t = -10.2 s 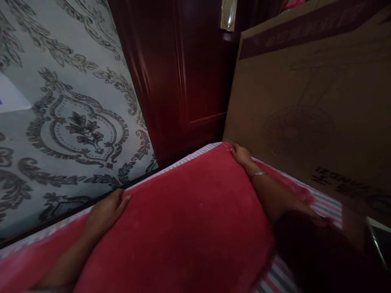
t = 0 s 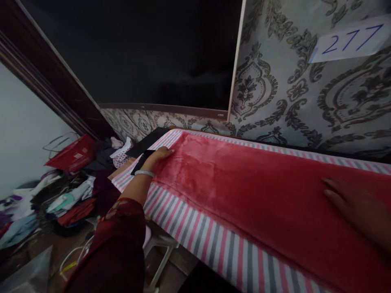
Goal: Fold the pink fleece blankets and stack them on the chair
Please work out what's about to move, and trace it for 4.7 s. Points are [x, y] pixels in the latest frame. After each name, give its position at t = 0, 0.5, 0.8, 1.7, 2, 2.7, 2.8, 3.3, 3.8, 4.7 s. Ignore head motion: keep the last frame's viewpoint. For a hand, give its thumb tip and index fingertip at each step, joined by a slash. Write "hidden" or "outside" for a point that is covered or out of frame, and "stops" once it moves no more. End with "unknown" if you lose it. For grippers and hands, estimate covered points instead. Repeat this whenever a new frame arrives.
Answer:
pink fleece blanket: [293, 199] [304, 201] [296, 201] [311, 213] [306, 211] [338, 223] [342, 225] [364, 227] stops
left hand: [173, 151]/[169, 154] [170, 155]/[167, 155] [165, 162]/[161, 159] [163, 171]/[163, 165] [180, 191]/[185, 188] [176, 193]/[183, 190] [177, 193]/[184, 189] [191, 191]/[190, 193] [231, 196]/[232, 175] [219, 198]/[217, 180]
right hand: [323, 191]/[316, 179] [295, 209]/[291, 188] [286, 231]/[277, 209] [272, 242]/[259, 225] [256, 227]/[243, 216] [256, 230]/[238, 218] [254, 229]/[238, 218] [336, 250]/[324, 221] [300, 220]/[296, 195] [291, 226]/[286, 200]

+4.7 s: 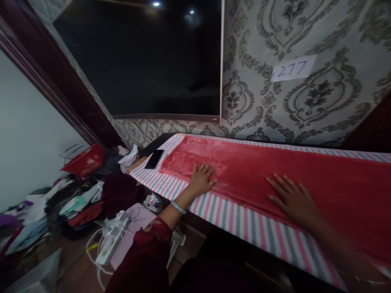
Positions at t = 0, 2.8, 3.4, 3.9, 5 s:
pink fleece blanket: [284, 183] [279, 179] [289, 177] [347, 189] [362, 197]
left hand: [216, 180]/[214, 167] [183, 140]/[179, 142] [183, 147]/[178, 147] [226, 135]/[227, 130] [219, 157]/[214, 154]
right hand: [269, 194]/[266, 179] [269, 198]/[266, 180] [265, 193]/[263, 176] [272, 185]/[269, 171] [275, 169]/[269, 155]

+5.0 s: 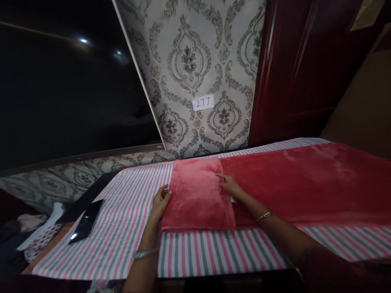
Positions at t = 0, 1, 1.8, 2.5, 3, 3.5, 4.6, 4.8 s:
pink fleece blanket: [269, 187] [267, 190] [261, 187] stops
left hand: [172, 190]/[169, 186] [176, 192]/[172, 184] [181, 201]/[174, 185] [189, 169]/[187, 162] [190, 168]/[185, 164] [188, 166]/[185, 159] [195, 192]/[195, 183] [196, 203]/[195, 189]
right hand: [221, 183]/[214, 171] [216, 171]/[217, 162] [210, 192]/[209, 173] [198, 167]/[197, 157] [201, 169]/[204, 162] [203, 168]/[205, 160] [196, 211]/[198, 191] [206, 213]/[205, 194]

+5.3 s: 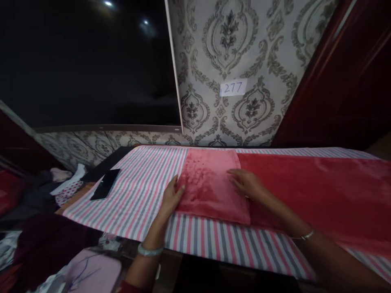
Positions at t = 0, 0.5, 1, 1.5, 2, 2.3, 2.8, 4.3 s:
pink fleece blanket: [281, 191] [251, 183] [246, 179] [214, 177] [209, 191] [221, 198] [237, 196] [218, 189]
left hand: [185, 185]/[180, 174] [179, 196]/[180, 189] [193, 196]/[189, 191] [149, 194]/[145, 190] [129, 203]/[109, 199] [172, 207]/[171, 190] [184, 209]/[184, 194] [198, 166]/[198, 158]
right hand: [229, 178]/[224, 172] [208, 159]/[204, 150] [209, 157]/[209, 154] [188, 131]/[193, 129] [180, 159]/[180, 153] [192, 156]/[193, 153] [200, 170]/[199, 159] [324, 154]/[326, 160]

